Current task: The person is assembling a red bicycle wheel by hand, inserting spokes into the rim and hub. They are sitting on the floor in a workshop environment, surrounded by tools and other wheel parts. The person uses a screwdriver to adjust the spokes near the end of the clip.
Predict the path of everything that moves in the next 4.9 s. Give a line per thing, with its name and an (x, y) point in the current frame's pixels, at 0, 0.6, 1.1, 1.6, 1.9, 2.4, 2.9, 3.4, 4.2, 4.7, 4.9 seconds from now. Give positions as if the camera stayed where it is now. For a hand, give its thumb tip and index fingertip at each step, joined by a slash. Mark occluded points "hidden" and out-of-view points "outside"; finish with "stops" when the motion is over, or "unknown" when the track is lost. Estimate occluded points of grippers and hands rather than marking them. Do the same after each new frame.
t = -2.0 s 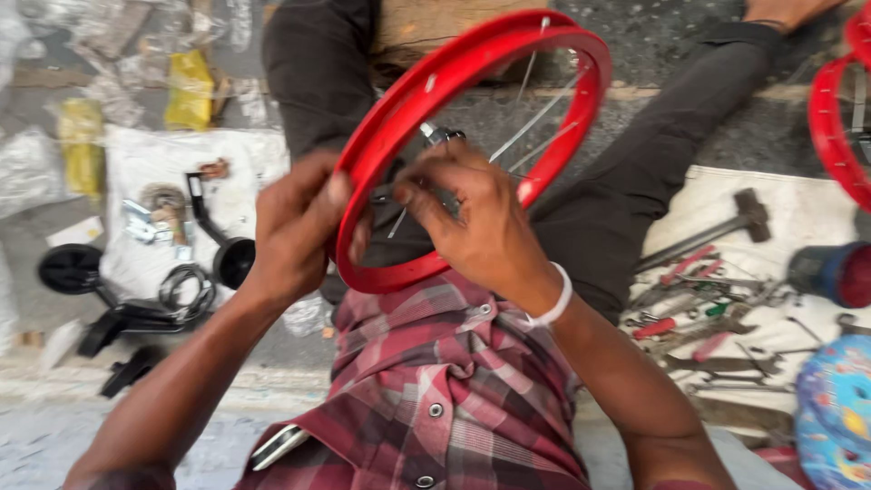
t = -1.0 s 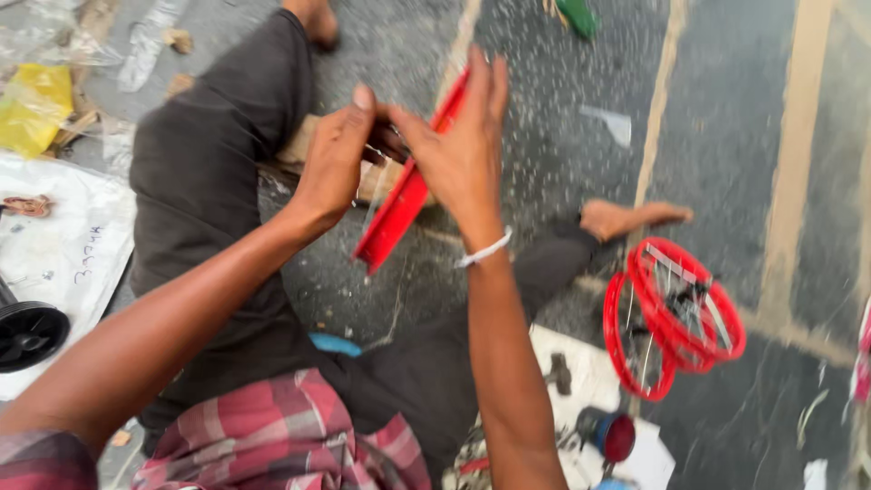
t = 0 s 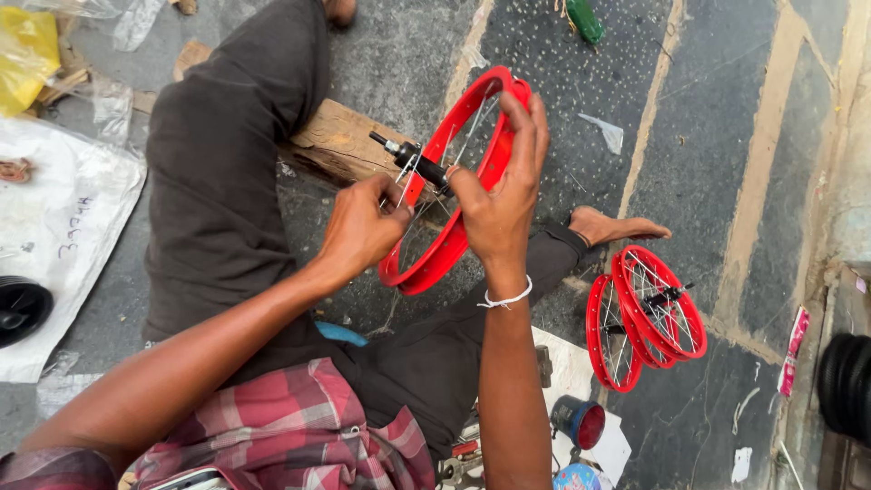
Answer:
red spoked bicycle wheel with black hub: (453, 181) (456, 183) (463, 177) (479, 161) (478, 170) (470, 165) (461, 161) (481, 170) (461, 147) (454, 159) (458, 188)
left hand: (401, 210)/(395, 203) (409, 141)/(426, 151) (420, 183)/(422, 171) (446, 174)/(445, 142) (477, 213)/(470, 180) (470, 237)/(465, 177) (465, 246)/(464, 182) (488, 213)/(518, 123) (446, 226)/(435, 134) (440, 236)/(417, 140) (452, 258)/(443, 169)
right hand: (464, 172)/(509, 101) (462, 179)/(506, 107) (500, 120)/(516, 90) (455, 192)/(451, 190) (430, 199)/(443, 201) (451, 199)/(435, 211) (418, 203)/(426, 177) (414, 201)/(414, 176) (409, 179)/(411, 172) (372, 189)/(384, 163) (392, 155)/(408, 113)

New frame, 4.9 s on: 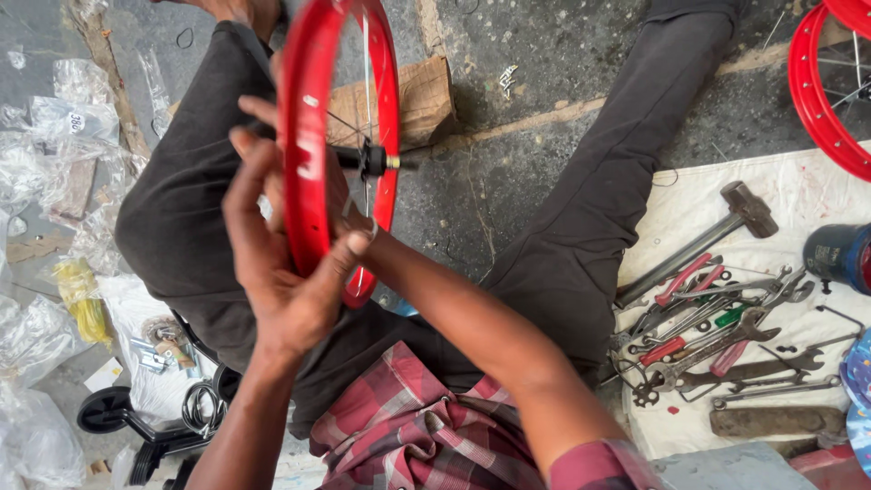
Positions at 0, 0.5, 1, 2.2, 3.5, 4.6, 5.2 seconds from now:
red spoked bicycle wheel with black hub: (338, 150) (315, 141) (349, 85) (319, 83) (316, 100) (313, 107) (290, 130)
small silver spoke nipple: hidden hidden hidden hidden hidden (360, 116) (323, 158)
left hand: (355, 235)/(258, 161) (319, 207)/(236, 142) (353, 173)/(281, 78) (340, 112)/(257, 4) (363, 191)/(323, 129) (375, 203)/(341, 136) (375, 206)/(336, 143)
right hand: (255, 167)/(259, 109) (346, 214)/(330, 190) (342, 194)/(336, 182) (354, 91)/(353, 77) (511, 144)/(513, 138) (381, 107)/(369, 85) (330, 149)/(310, 120)

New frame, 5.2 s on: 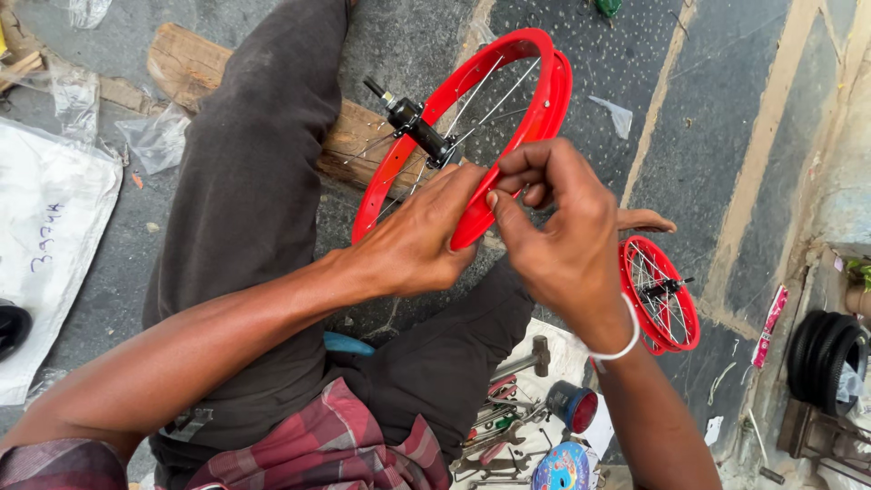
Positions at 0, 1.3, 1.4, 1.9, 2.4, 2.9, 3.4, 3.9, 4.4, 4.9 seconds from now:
red spoked bicycle wheel with black hub: (460, 150) (443, 293) (427, 278) (452, 257) (448, 255) (430, 250) (384, 236) (381, 237) (389, 238) (416, 250)
left hand: (466, 243)/(487, 186) (362, 292)/(391, 306) (336, 275)/(365, 291) (342, 262)/(367, 243) (330, 253)/(350, 239) (327, 230)/(341, 243) (272, 215)/(305, 238) (251, 198)/(298, 253) (276, 206)/(319, 256) (275, 213)/(316, 248)
right hand: (500, 196)/(511, 171) (467, 291)/(465, 272) (416, 302)/(417, 285) (410, 286)/(399, 266) (412, 283)/(400, 263) (442, 287)/(443, 271) (451, 289)/(455, 280) (434, 311)/(425, 315) (432, 318)/(420, 327) (504, 294)/(503, 282)

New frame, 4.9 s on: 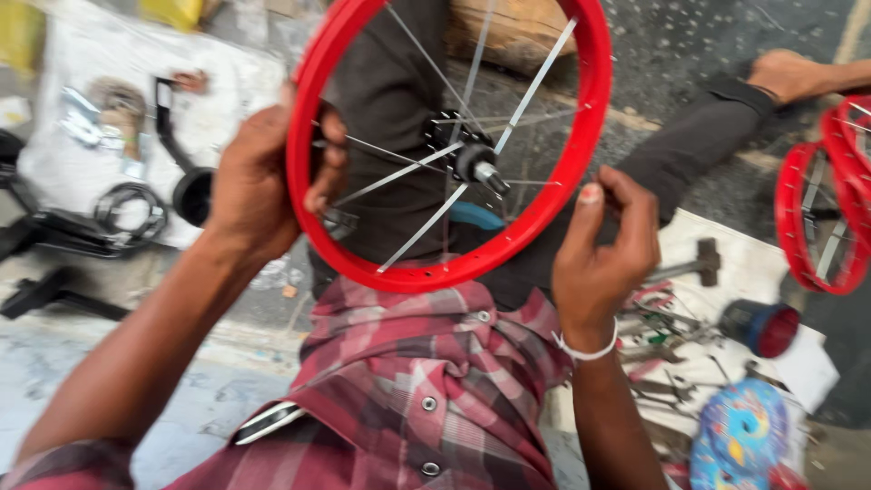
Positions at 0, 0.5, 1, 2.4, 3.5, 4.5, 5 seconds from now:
red spoked bicycle wheel with black hub: (449, 133) (474, 130) (481, 129) (484, 129) outside outside (568, 19)
left hand: (275, 92)/(334, 136) (299, 115)/(317, 90) (302, 138)/(307, 112) (435, 256)/(415, 163) (523, 113)/(551, 1) (530, 125)/outside (512, 42)/outside
right hand: (576, 189)/(578, 176) (410, 167)/(386, 133) (419, 176)/(388, 139) (463, 111)/(456, 93) (621, 81)/(615, 79) (556, 25)/outside (529, 60)/(512, 19)

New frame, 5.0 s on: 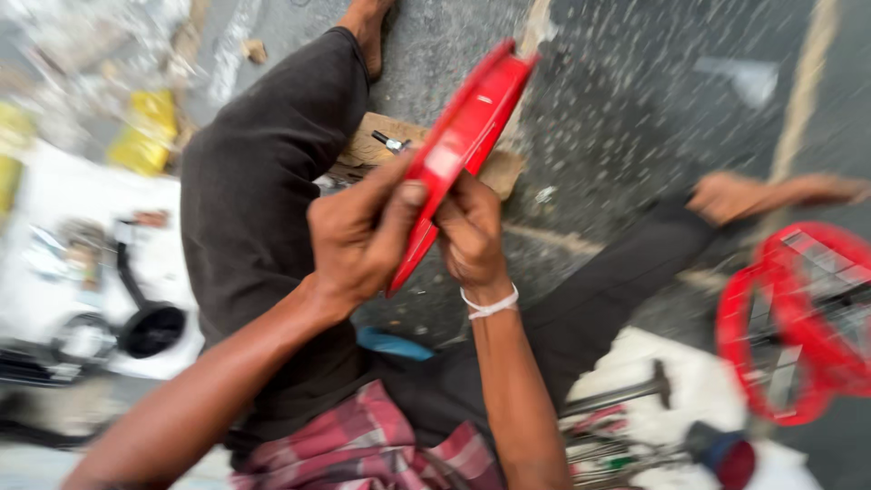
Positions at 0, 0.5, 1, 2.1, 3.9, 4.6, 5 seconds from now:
red spoked bicycle wheel with black hub: (460, 163) (463, 169) (476, 168) (470, 176) (485, 123) (457, 134) (468, 133)
left hand: (415, 185)/(412, 151) (379, 198)/(369, 151) (387, 189)/(373, 146) (395, 195)/(379, 150) (526, 111)/(538, 62) (492, 132)/(507, 15) (504, 143)/(506, 54)
right hand: (437, 191)/(421, 160) (396, 204)/(380, 186) (425, 214)/(425, 163) (416, 200)/(388, 184) (501, 265)/(500, 259) (509, 172)/(504, 153) (540, 138)/(533, 119)

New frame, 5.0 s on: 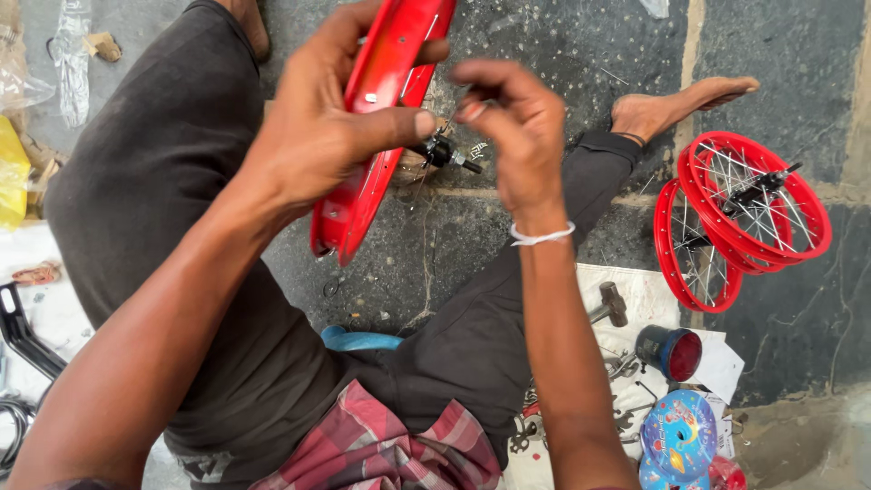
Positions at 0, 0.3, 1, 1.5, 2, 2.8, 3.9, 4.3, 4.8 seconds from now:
red spoked bicycle wheel with black hub: (381, 120) (374, 122) (370, 124) (383, 124) (390, 145) (395, 133) (361, 111) (374, 117) (378, 121)
left hand: (423, 128)/(409, 19) (433, 92)/(408, 3) (421, 97)/(394, 16) (425, 140)/(411, 63) (419, 212)/(432, 138) (428, 202)/(432, 105) (363, 149)/(371, 80) (383, 163)/(390, 98) (392, 166)/(399, 96)
right hand: (470, 109)/(459, 89) (415, 181)/(413, 170) (422, 189)/(421, 169) (428, 129)/(421, 115) (418, 164)/(413, 152) (401, 151)/(407, 134) (396, 175)/(385, 173) (389, 164)/(381, 159) (390, 157)/(379, 155)

